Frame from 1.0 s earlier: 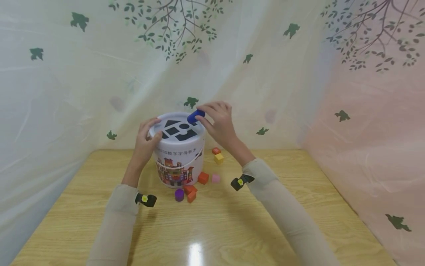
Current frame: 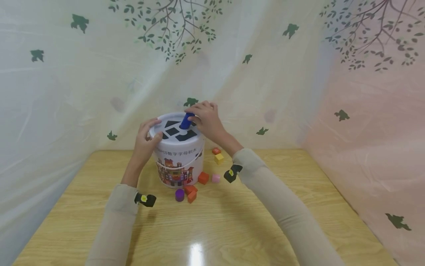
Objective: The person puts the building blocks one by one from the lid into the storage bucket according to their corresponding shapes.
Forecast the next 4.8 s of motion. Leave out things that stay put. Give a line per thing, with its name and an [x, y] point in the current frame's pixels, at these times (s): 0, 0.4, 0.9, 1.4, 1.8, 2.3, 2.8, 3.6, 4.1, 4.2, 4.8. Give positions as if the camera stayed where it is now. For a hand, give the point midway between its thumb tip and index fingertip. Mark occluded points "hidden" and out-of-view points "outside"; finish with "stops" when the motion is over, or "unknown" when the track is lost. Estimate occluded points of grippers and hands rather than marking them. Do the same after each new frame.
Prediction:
right hand: [187, 114] [185, 115] [182, 118] [179, 116] [184, 122] [194, 142] [197, 163] [195, 190] [193, 194] stops

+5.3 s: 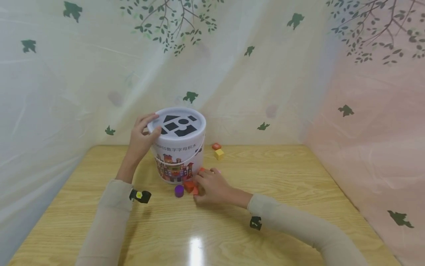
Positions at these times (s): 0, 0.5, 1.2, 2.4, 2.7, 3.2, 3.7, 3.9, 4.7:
small orange rectangular block: [195, 191] [200, 192] [206, 173] [211, 116] [205, 111] [197, 113] [193, 115] [193, 115] hidden
right hand: [194, 189] [201, 193] [206, 173] [213, 116] [207, 112] [198, 113] [194, 114] stops

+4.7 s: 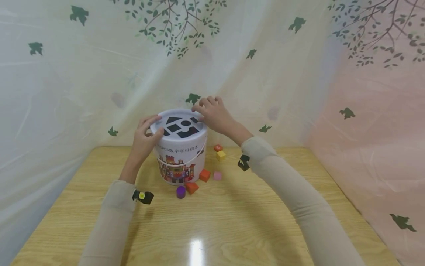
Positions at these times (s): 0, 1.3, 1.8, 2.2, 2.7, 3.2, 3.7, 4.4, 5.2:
yellow cube block: [221, 155] [221, 155] [221, 155] [221, 155] [222, 155] [221, 155] [219, 156] [219, 150] [221, 119]
right hand: [196, 115] [215, 127] [219, 149] [220, 153] [220, 155] [220, 156] [219, 157] [219, 151] [218, 120]

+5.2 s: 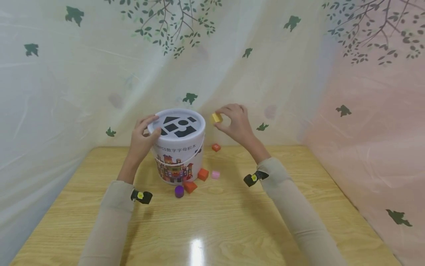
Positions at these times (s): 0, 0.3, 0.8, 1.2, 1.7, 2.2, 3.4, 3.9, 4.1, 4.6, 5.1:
yellow cube block: [217, 117] [207, 111] [186, 115] [176, 119] [172, 120] [171, 123] hidden hidden hidden hidden hidden
right hand: [215, 119] [206, 111] [186, 115] [174, 118] [171, 120] [169, 123] [169, 124] [171, 121] [172, 121] [178, 137] [183, 161]

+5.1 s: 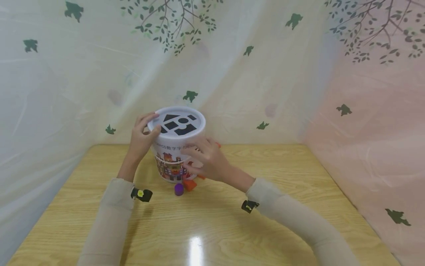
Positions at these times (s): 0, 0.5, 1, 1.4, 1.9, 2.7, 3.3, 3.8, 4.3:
purple cylinder block: [179, 189] [179, 189] [179, 189] [178, 190] [179, 193] [180, 198] [181, 190] [182, 172] [187, 130]
right hand: [183, 159] [181, 180] [179, 190] [178, 191] [178, 193] [179, 198] [180, 189] [183, 170] [188, 129]

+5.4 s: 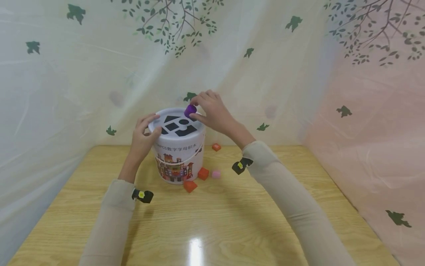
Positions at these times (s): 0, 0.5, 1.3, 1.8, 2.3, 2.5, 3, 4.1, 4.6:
purple cylinder block: [191, 112] [188, 115] [185, 118] hidden hidden hidden hidden hidden hidden
right hand: [191, 111] [188, 114] [185, 116] [184, 116] [185, 116] [188, 114] [201, 112] [216, 140] [218, 144]

